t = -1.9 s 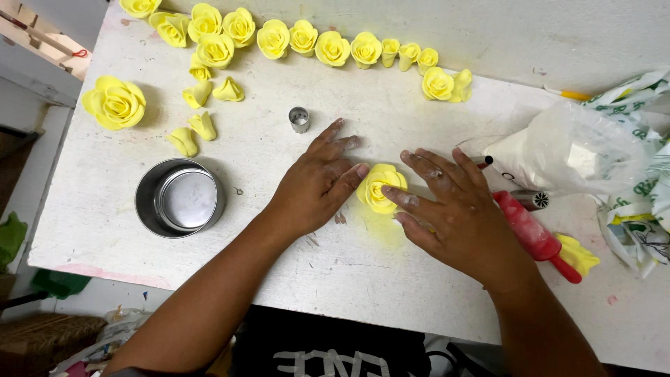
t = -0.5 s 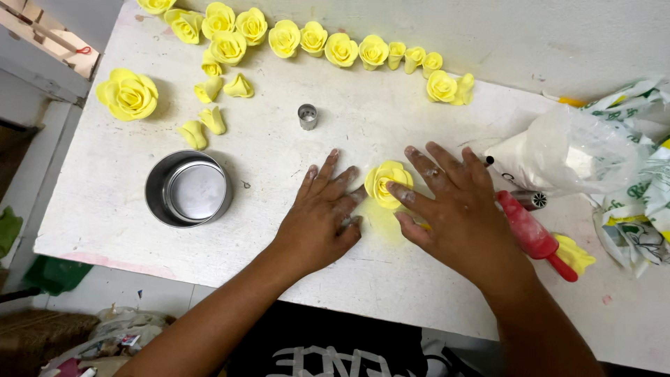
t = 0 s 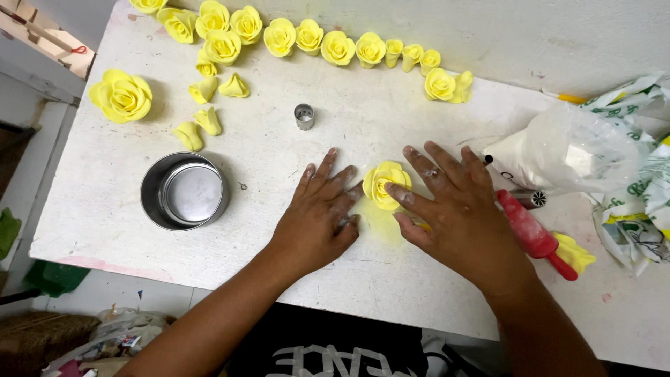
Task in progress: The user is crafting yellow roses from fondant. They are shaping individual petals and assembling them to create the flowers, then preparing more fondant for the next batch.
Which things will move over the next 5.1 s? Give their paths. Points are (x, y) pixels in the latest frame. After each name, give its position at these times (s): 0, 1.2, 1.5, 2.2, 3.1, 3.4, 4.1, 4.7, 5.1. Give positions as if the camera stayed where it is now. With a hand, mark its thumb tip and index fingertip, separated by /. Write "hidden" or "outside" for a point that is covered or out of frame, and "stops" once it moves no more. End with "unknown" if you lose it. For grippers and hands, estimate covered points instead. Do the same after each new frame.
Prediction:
large yellow fondant rose: (386, 185) (388, 188) (390, 188) (387, 189) (109, 166) (123, 138) (137, 144) (116, 147) (116, 147)
left hand: (356, 220)/(364, 190) (363, 221)/(366, 188) (371, 210)/(367, 182) (375, 206)/(375, 172) (125, 196)/(99, 159) (127, 164)/(111, 132) (138, 169)/(127, 128) (140, 168)/(125, 132) (138, 170)/(123, 133)
right hand: (401, 214)/(390, 190) (398, 214)/(389, 189) (400, 216)/(390, 191) (393, 226)/(388, 195) (400, 223)/(396, 166) (387, 223)/(380, 161) (187, 199)/(154, 157) (127, 172)/(95, 155) (132, 168)/(94, 152)

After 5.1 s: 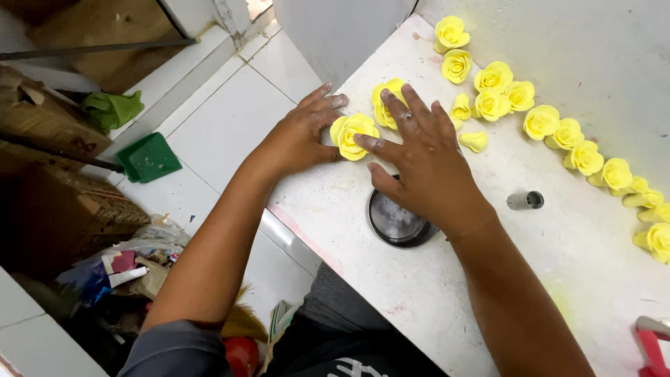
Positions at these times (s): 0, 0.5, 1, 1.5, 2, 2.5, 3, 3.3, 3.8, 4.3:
left hand: (344, 157)/(351, 122) (344, 158)/(350, 123) (344, 157)/(350, 122) (335, 156)/(353, 109) (309, 140)/(330, 86) (335, 157)/(341, 119) (271, 115)/(281, 123) (413, 256)/(425, 246) outside (570, 353)/(578, 335)
right hand: (373, 168)/(356, 140) (371, 168)/(357, 138) (372, 168)/(358, 138) (379, 164)/(369, 122) (490, 212)/(495, 210) (527, 274)/(528, 271) (543, 317)/(547, 320) (602, 314)/(597, 309) outside outside

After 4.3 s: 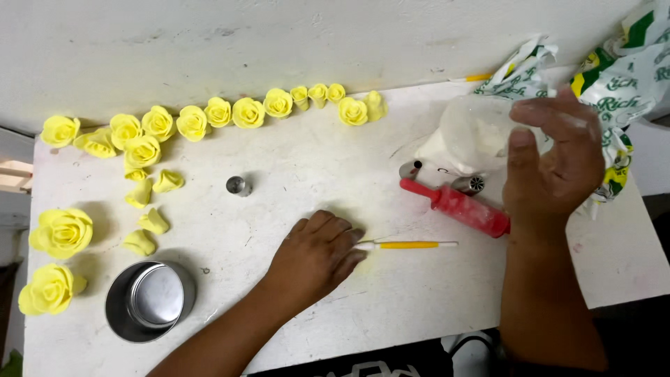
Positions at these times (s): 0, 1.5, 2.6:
yellow-handled modelling tool: (408, 245) (385, 202) hidden
lump of yellow fondant: hidden (437, 211) (406, 206)
left hand: (363, 256)/(360, 235) (374, 269)/(376, 206) (365, 264)/(361, 221)
right hand: (519, 130)/(522, 118) (429, 216)/(426, 200) (424, 187)/(409, 192)

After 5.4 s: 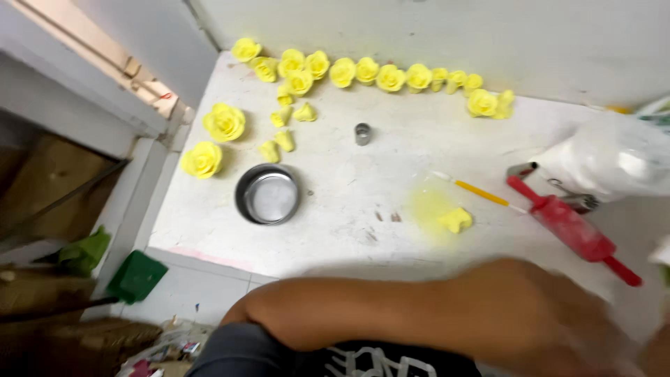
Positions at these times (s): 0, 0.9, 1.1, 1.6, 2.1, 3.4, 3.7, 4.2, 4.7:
Rich powdered sugar bag: hidden (539, 193) (524, 206) (496, 204) (516, 212) outside outside (558, 219) (546, 240)
left hand: (587, 366)/(633, 345) (483, 225)/(475, 211) (465, 193)/(457, 200) (453, 167)/(445, 192) (433, 140)/(469, 150) (455, 197)/(472, 180) (458, 216)/(476, 202) (534, 250)/(547, 216) (530, 239)/(529, 237)

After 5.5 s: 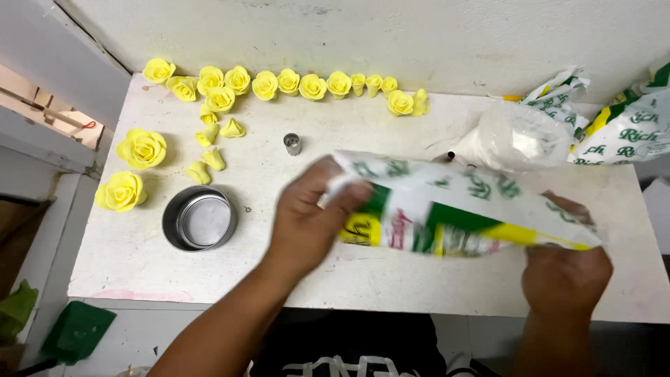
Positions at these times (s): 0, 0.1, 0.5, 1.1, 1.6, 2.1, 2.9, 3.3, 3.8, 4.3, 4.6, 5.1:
Rich powdered sugar bag: (455, 207) (442, 210) (517, 194) (490, 180) (447, 153) (447, 194) (407, 214) (455, 169) (403, 240) (456, 237) (650, 229) (608, 218)
left hand: (371, 193)/(368, 200) (354, 179)/(340, 199) (392, 300)/(380, 193) (373, 206)/(374, 177) (361, 232)/(344, 225) (352, 222)/(319, 126) (380, 110)/(397, 119) (389, 195)/(397, 177) (343, 185)/(361, 190) (396, 210)/(398, 157) (382, 207)/(391, 174) (382, 214)/(394, 196)
right hand: (534, 237)/(555, 211) (534, 221)/(541, 213) (629, 220)/(610, 225) (605, 213)/(586, 217) (487, 214)/(483, 213) (519, 224)/(512, 220) (512, 227)/(497, 219) (476, 203)/(484, 179) (479, 229)/(476, 246) (510, 241)/(540, 188) (654, 273)/outside (579, 220)/(599, 192)

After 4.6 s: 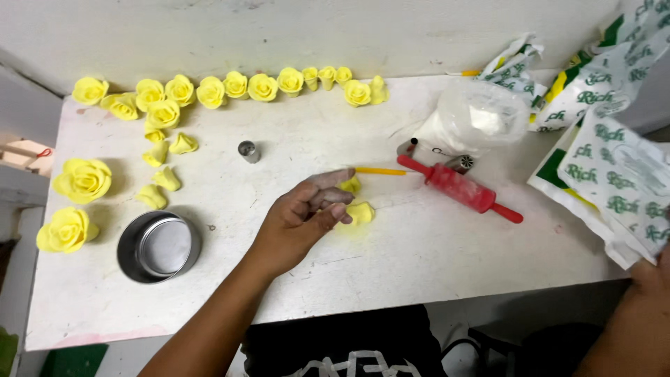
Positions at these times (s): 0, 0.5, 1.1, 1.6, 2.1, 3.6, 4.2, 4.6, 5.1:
lump of yellow fondant: (360, 214) (360, 214) (360, 214) (360, 214) (360, 214) (354, 209) (354, 210) (355, 211) (343, 243)
Rich powdered sugar bag: (612, 188) (572, 184) (560, 167) (568, 157) (560, 168) stops
small yellow fondant scrap: (351, 185) (351, 185) (351, 185) (351, 185) (346, 186) hidden hidden hidden (359, 254)
left hand: (342, 210)/(349, 173) (347, 215)/(357, 194) (345, 217)/(357, 199) (341, 213)/(353, 196) (353, 221)/(341, 168) (359, 228)/(342, 195) (347, 230)/(345, 220) (352, 210)/(334, 169) (355, 252)/(338, 203)
right hand: (621, 229)/(653, 196) (546, 188)/(562, 157) (550, 184)/(536, 156) (585, 181)/(569, 145) (478, 192)/(470, 173) (393, 161)/(376, 128) (323, 235)/(309, 167) (386, 141)/(370, 116) (398, 184)/(386, 142)

